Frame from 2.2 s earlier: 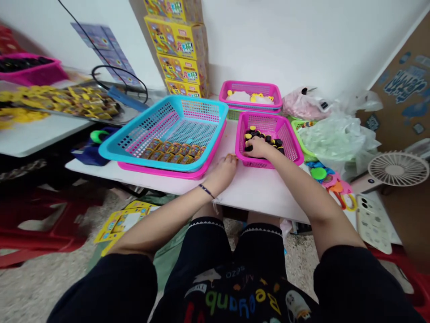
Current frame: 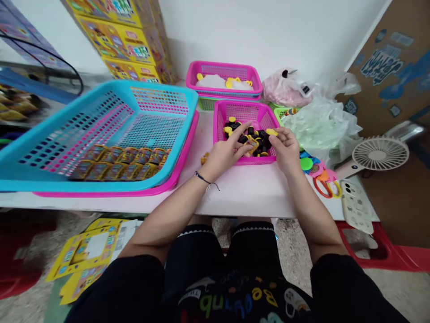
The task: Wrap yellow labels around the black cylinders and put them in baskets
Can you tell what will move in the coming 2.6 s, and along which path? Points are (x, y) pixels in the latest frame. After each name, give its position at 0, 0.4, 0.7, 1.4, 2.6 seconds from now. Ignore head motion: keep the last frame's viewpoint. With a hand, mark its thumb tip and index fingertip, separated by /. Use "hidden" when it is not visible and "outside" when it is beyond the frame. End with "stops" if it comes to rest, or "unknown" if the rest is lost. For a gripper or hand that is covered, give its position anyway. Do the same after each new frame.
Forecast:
black cylinder with yellow cap: (270, 136) (265, 140) (268, 139) (255, 145) (253, 144)
left hand: (249, 148)/(246, 123) (251, 153)/(242, 122) (250, 151)/(249, 123) (255, 156)/(234, 112) (256, 152)/(235, 118)
right hand: (269, 137)/(273, 132) (274, 137)/(275, 139) (276, 137)/(277, 140) (258, 154)/(266, 148) (247, 160)/(252, 141)

